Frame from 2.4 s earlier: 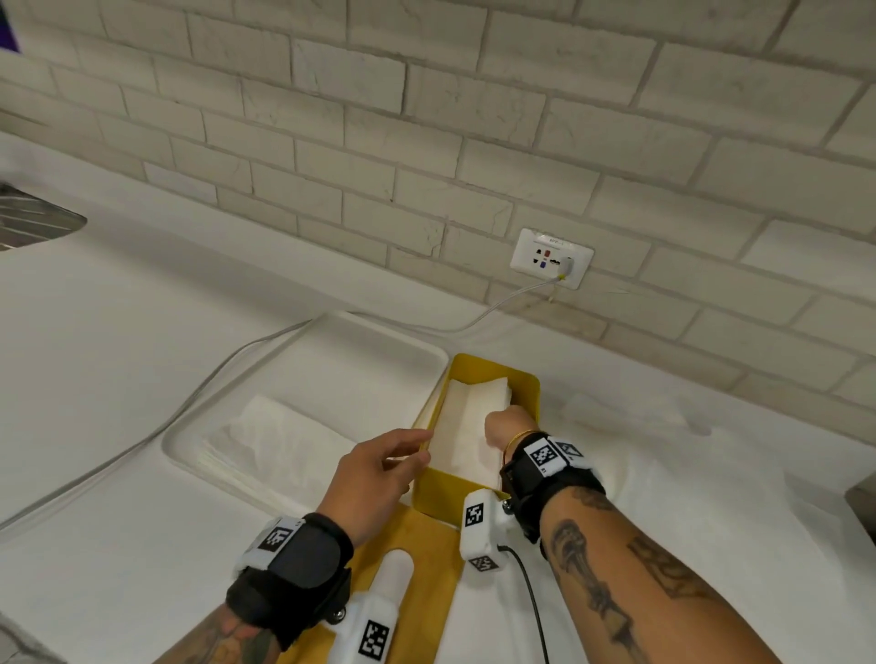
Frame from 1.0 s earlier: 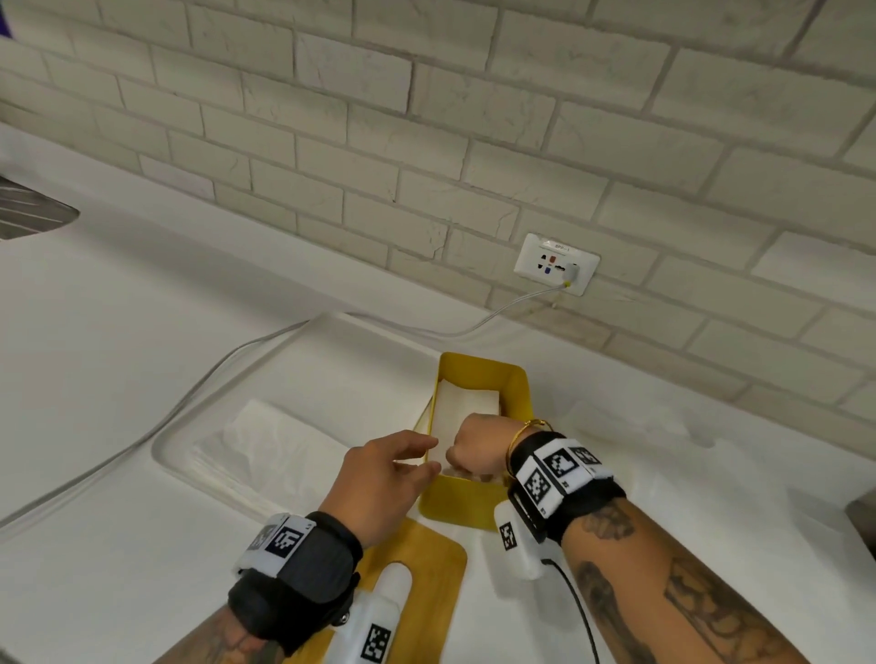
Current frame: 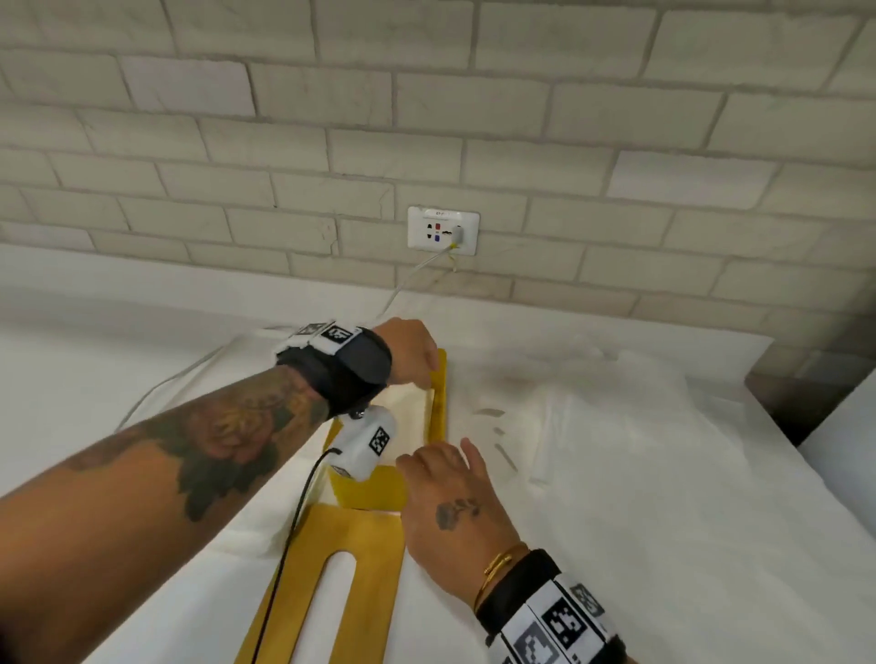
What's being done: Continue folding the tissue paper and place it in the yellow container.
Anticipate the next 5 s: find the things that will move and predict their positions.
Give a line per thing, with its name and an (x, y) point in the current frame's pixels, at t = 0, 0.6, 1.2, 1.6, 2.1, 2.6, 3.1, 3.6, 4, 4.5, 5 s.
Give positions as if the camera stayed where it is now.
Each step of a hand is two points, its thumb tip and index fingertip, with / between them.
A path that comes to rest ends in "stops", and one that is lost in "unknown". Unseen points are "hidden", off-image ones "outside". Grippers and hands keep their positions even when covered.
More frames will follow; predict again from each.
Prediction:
bundle of folded white tissues: hidden hidden hidden hidden hidden (669, 581) (665, 545) (649, 589) (680, 604) (610, 537) (660, 564)
white tissue sheet: hidden hidden hidden hidden hidden hidden hidden hidden (744, 537) (834, 447) (741, 588)
left hand: (432, 377)/(435, 366) (416, 420)/(420, 398) (435, 400)/(436, 385) (558, 502)/(554, 487) (623, 539)/(583, 507) (678, 579)/(623, 474) (618, 516)/(662, 522) (625, 526)/(643, 524) (651, 536)/(677, 542) (593, 486)/(604, 479) (667, 485)/(688, 492)
right hand: (416, 513)/(401, 498) (418, 526)/(402, 453) (444, 513)/(429, 445) (686, 538)/(677, 505) (705, 594)/(691, 556) (732, 526)/(683, 538) (690, 550)/(671, 480) (816, 536)/(804, 516) (768, 520)/(782, 535) (852, 441)/(869, 395) (717, 487)/(714, 443)

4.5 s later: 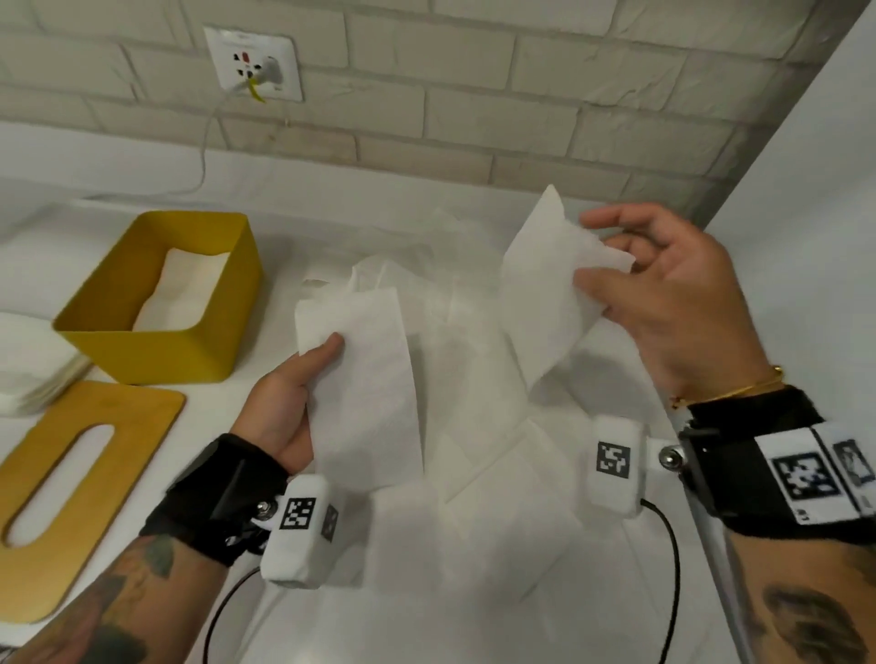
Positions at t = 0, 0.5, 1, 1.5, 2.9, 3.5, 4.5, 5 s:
bundle of folded white tissues: (361, 389) (390, 409) (434, 411) (419, 373) (380, 407) (379, 404) (396, 435) (406, 430)
white tissue sheet: (550, 285) (446, 425) (450, 407) (419, 373) (380, 407) (379, 404) hidden hidden
white tissue sheet: hidden hidden hidden hidden (569, 430) (541, 399) (451, 410) (459, 409)
left hand: (341, 340)/(371, 337) (404, 335)/(443, 345) (387, 328)/(443, 346) (370, 303)/(418, 319) (340, 350)/(381, 353) (345, 347)/(382, 347) (418, 364)/(456, 363) (423, 354)/(449, 353)
right hand: (570, 278)/(585, 224) (446, 333)/(453, 290) (457, 328)/(480, 292) (427, 420)/(458, 370) (585, 419)/(599, 410) (583, 308)/(577, 279) (450, 295)/(467, 264) (492, 328)/(486, 333)

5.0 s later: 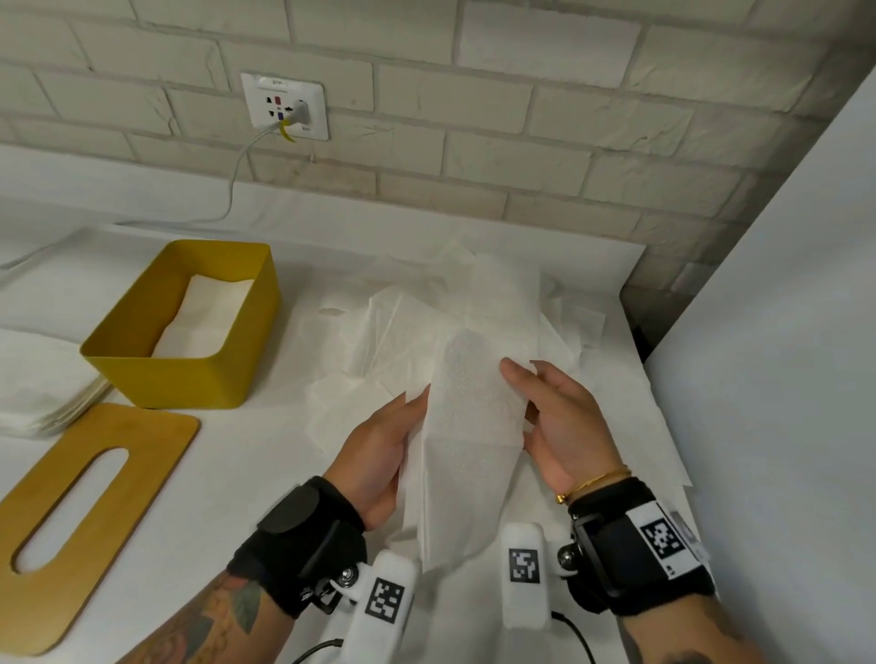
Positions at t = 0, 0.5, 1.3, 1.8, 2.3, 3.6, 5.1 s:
bundle of folded white tissues: (418, 465) (423, 396) (460, 435) (457, 427) (458, 426) (406, 430) (423, 443)
white tissue sheet: (471, 445) (518, 403) (461, 435) (458, 427) (458, 426) (406, 430) hidden
white tissue sheet: hidden hidden hidden hidden hidden (573, 459) (495, 480)
left hand: (436, 389)/(461, 388) (397, 344)/(431, 346) (418, 368)/(451, 381) (406, 355)/(447, 366) (426, 358)/(457, 371) (382, 387)/(400, 368) (424, 371)/(459, 373)
right hand: (505, 365)/(498, 368) (576, 356)/(547, 312) (483, 357)/(505, 339) (478, 373)/(502, 339) (461, 366)/(494, 327) (586, 414)/(596, 411) (475, 358)/(478, 336)

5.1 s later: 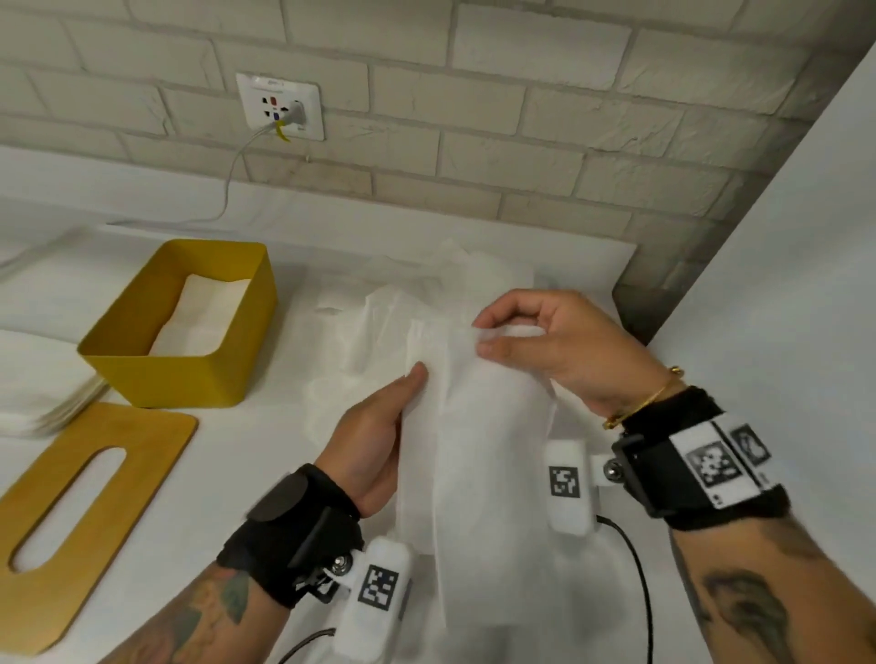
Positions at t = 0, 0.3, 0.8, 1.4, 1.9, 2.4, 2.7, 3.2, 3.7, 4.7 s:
bundle of folded white tissues: (422, 438) (462, 464) (456, 454) (432, 449) (454, 441) (443, 417) (443, 434) (430, 442) (370, 425) (377, 504)
white tissue sheet: (493, 472) (472, 470) (463, 458) (472, 409) (457, 438) (443, 417) (443, 434) (430, 442) (370, 425) hidden
white tissue sheet: hidden hidden hidden hidden hidden hidden hidden hidden (495, 322) (407, 398)
left hand: (422, 367)/(456, 370) (435, 402)/(461, 399) (422, 392)/(445, 390) (404, 377)/(430, 373) (411, 367)/(454, 379) (406, 353)/(437, 361) (426, 361)/(439, 365) (413, 378)/(443, 391) (346, 378)/(372, 363) (345, 403)/(407, 411)
right hand: (473, 353)/(475, 332) (473, 357)/(484, 340) (500, 404)/(508, 393) (519, 378)/(519, 375) (485, 378)/(486, 381) (456, 417)/(465, 376) (430, 424)/(435, 392) (422, 476)/(420, 447) (531, 336)/(532, 340) (422, 392)/(420, 364)

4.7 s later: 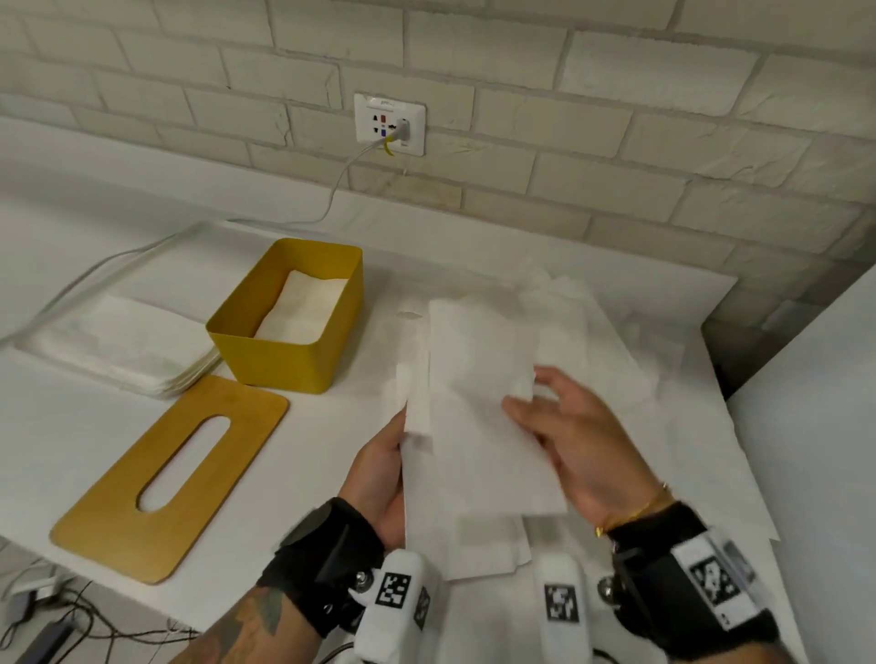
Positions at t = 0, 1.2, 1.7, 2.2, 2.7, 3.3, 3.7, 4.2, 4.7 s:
bundle of folded white tissues: (452, 507) (463, 515) (465, 507) (455, 465) (462, 467) (442, 445) (460, 433) (429, 394) (339, 378)
white tissue sheet: (490, 408) (501, 434) (488, 439) (494, 404) (475, 459) (495, 436) (461, 433) (430, 395) hidden
left hand: (430, 404)/(487, 420) (465, 436)/(481, 421) (468, 469)/(485, 434) (426, 386)/(458, 390) (417, 377)/(468, 398) (426, 377)/(447, 367) (423, 367)/(462, 375) (404, 344)/(421, 333) (327, 424)/(313, 373)
right hand: (507, 404)/(506, 376) (498, 384)/(489, 365) (491, 349)/(497, 344) (518, 356)/(527, 340) (492, 405)/(487, 388) (512, 386)/(513, 348) (477, 354)/(490, 329) (440, 470)/(454, 420) (357, 413)/(344, 371)

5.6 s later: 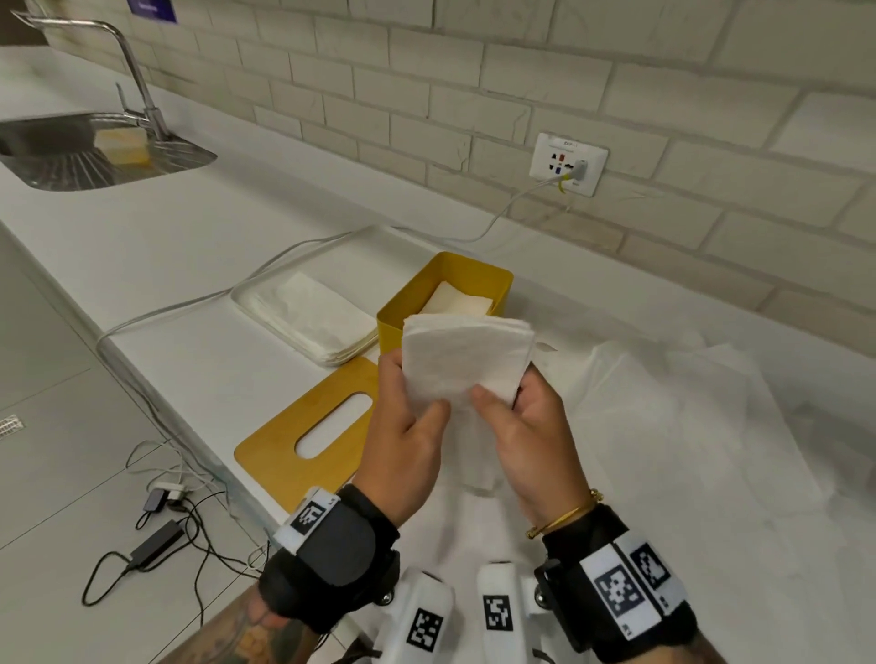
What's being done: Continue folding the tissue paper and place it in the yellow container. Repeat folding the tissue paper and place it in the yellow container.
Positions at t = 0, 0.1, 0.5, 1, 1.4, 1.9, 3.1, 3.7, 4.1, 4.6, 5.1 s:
bundle of folded white tissues: (464, 381) (470, 377) (483, 387) (454, 430) (447, 443) (451, 446) (442, 304) (443, 316) (442, 299) (433, 295) (435, 285)
left hand: (444, 407)/(433, 356) (443, 400)/(435, 352) (440, 420)/(445, 398) (397, 442)/(412, 430) (387, 453)/(398, 437) (397, 463)/(403, 448) (379, 316)/(385, 313) stops
right hand: (471, 386)/(475, 356) (476, 389)/(477, 355) (502, 386)/(500, 356) (495, 437)/(495, 423) (496, 448)/(496, 431) (487, 454)/(494, 449) (459, 308)/(457, 304) (451, 318)/(490, 314) (411, 322)/(419, 329) (404, 319)/(419, 329) (397, 316)/(392, 321)

